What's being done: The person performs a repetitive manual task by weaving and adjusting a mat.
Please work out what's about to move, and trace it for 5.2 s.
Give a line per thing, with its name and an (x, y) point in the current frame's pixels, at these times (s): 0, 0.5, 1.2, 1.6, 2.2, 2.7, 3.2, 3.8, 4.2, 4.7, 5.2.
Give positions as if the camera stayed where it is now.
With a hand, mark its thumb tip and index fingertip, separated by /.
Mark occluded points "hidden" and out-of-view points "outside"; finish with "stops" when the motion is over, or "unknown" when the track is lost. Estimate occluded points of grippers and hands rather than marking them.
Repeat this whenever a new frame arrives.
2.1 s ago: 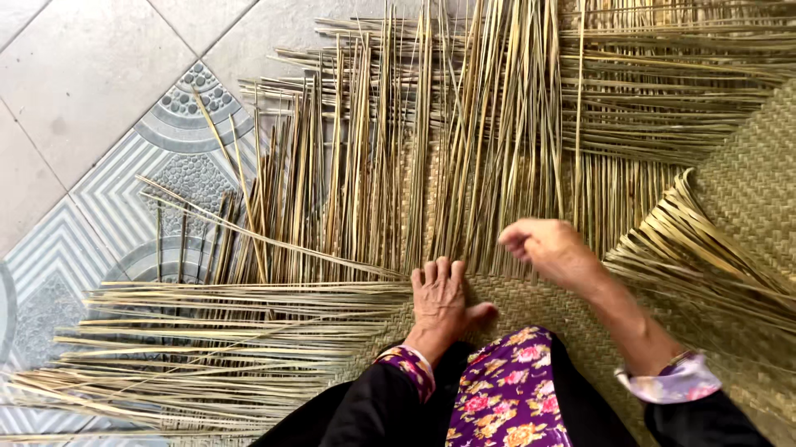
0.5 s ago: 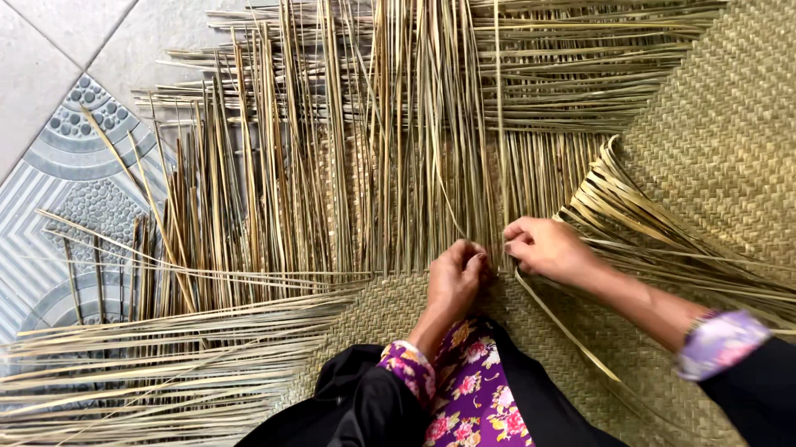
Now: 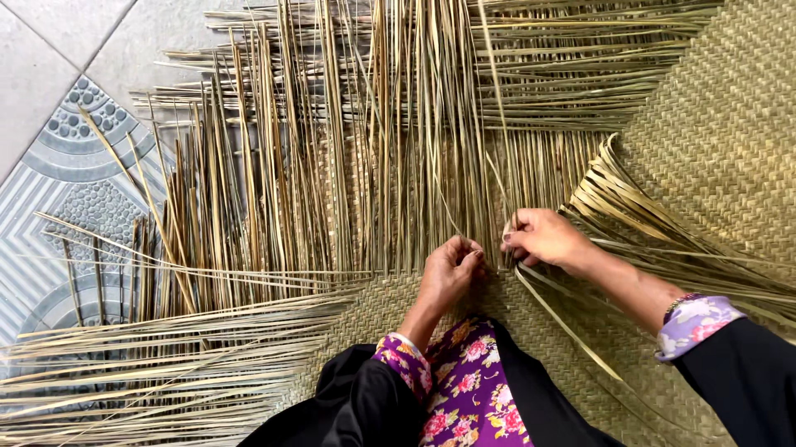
long thin dried reed strand: (568, 333) (568, 333) (568, 333) (596, 346) (593, 370) (646, 280) (601, 341) (276, 219) (244, 284) (254, 290) hidden
left hand: (479, 253)/(481, 253) (477, 271)/(482, 266) (496, 310)/(485, 309) (492, 306)/(484, 296) (503, 302)/(501, 266) (509, 303)/(506, 283) (473, 291)/(469, 297) (29, 190)/(70, 181) (176, 174)/(182, 171) (366, 283)/(371, 272) (371, 267)/(371, 264)
right hand: (507, 241)/(509, 241) (520, 216)/(521, 211) (522, 336)/(549, 328) (513, 278)/(533, 280) (521, 310)/(515, 301) (556, 255)/(529, 264) (534, 308)/(496, 331) (484, 290)/(491, 299) (500, 266)/(500, 273) (517, 250)/(513, 248) (510, 255)/(517, 262)

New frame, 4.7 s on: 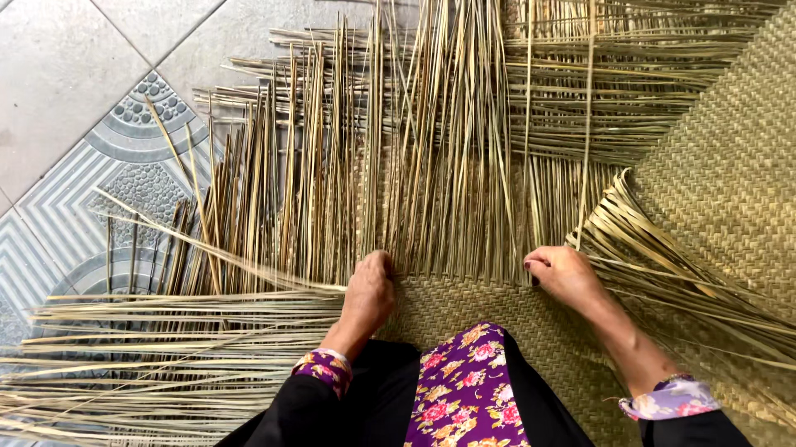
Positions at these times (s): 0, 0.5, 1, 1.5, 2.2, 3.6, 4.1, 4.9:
bunch of dried reed strands: (463, 139) (463, 139) (463, 139) (468, 139) (469, 140) (471, 140) (459, 144) (483, 139)
left hand: (384, 286)/(389, 275) (391, 270)/(391, 267) (405, 276)/(398, 270) (408, 277)/(406, 272) (414, 280)/(410, 281) (428, 274)/(420, 277) (437, 280)/(431, 273) (454, 281)/(445, 274)
right hand: (530, 269)/(525, 266) (523, 272)/(529, 280) (518, 279)/(519, 286) (513, 273)/(517, 279) (501, 272)/(512, 285) (484, 278)/(490, 276) (478, 277)/(483, 285) (492, 267)/(490, 261)

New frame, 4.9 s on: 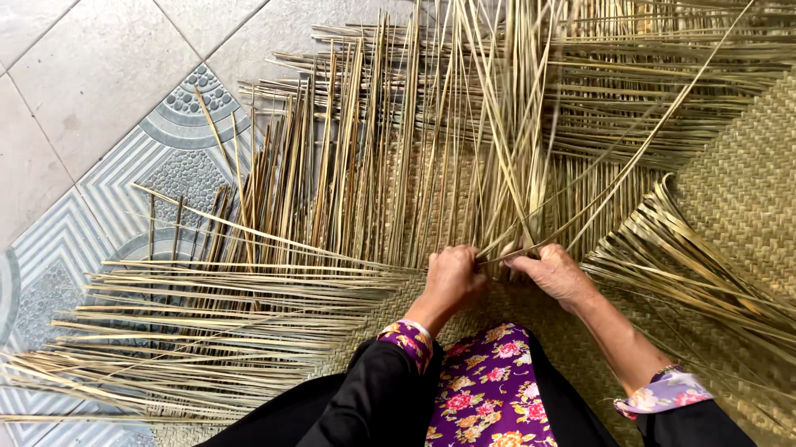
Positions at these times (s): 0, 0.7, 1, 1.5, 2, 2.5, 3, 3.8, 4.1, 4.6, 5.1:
bunch of dried reed strands: (520, 139) (551, 113) (540, 112) (531, 134) (508, 140) (508, 140) (508, 140) (508, 140) (522, 142) (517, 143) (532, 145)
left hand: (484, 279)/(474, 272) (526, 214)/(527, 221) (484, 226)/(486, 226) (351, 242)/(348, 232) (326, 220)/(292, 208) (427, 275)/(432, 265) (431, 272)/(431, 268) (442, 273)/(443, 267) (444, 272)/(443, 270) (457, 274)/(449, 280) (455, 271)/(456, 258)
right hand: (523, 267)/(522, 261) (538, 172)/(533, 193) (550, 137)/(545, 157) (583, 79)/(623, 54) (524, 335)/(517, 329) (562, 277)/(557, 279) (569, 280)/(570, 286) (567, 270)/(571, 278) (564, 293)/(563, 297) (554, 281)/(557, 287) (556, 279)/(556, 274)

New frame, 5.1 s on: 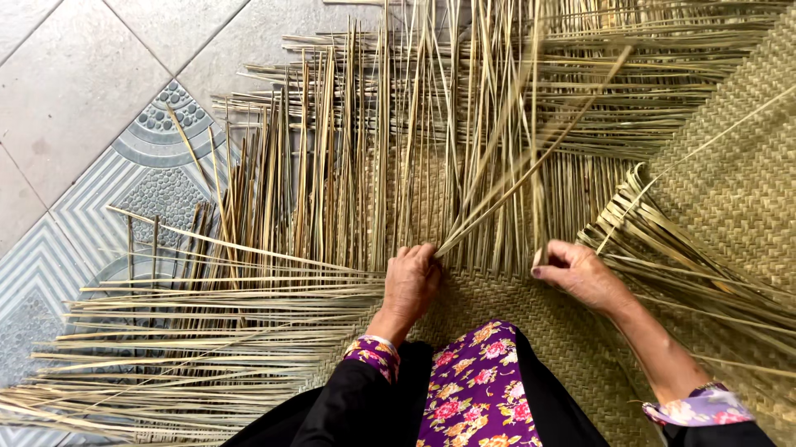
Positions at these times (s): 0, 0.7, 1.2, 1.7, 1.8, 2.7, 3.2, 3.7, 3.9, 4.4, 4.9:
bunch of dried reed strands: (504, 143) (485, 140) (495, 142) (499, 140) (501, 141) (497, 141) (492, 145) (504, 147) (503, 148) (508, 130) (507, 136)
left hand: (438, 272)/(438, 259) (437, 261)/(434, 257) (447, 273)/(450, 255) (455, 269)/(446, 270) (453, 266)/(442, 268) (465, 267)/(456, 269) (472, 265)/(458, 268) (474, 273)/(468, 271) (477, 271)/(470, 268) (495, 250)/(484, 251) (488, 268)/(482, 261)
right hand: (535, 274)/(535, 269) (519, 270)/(531, 276) (518, 270)/(525, 279) (515, 268)/(521, 271) (510, 266)/(510, 260) (501, 266)/(514, 273) (499, 263)/(509, 274) (505, 277)/(513, 264) (503, 272)/(504, 253) (515, 220)/(508, 222) (499, 252)/(504, 243)

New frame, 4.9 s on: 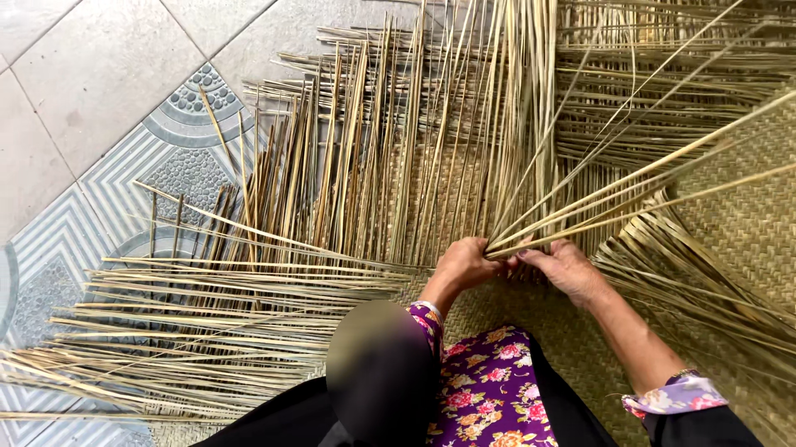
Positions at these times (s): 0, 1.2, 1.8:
bunch of dried reed strands: (535, 143) hidden (508, 137)
left hand: (507, 272)/(501, 265) (365, 245)/(368, 235) (416, 256)/(418, 262)

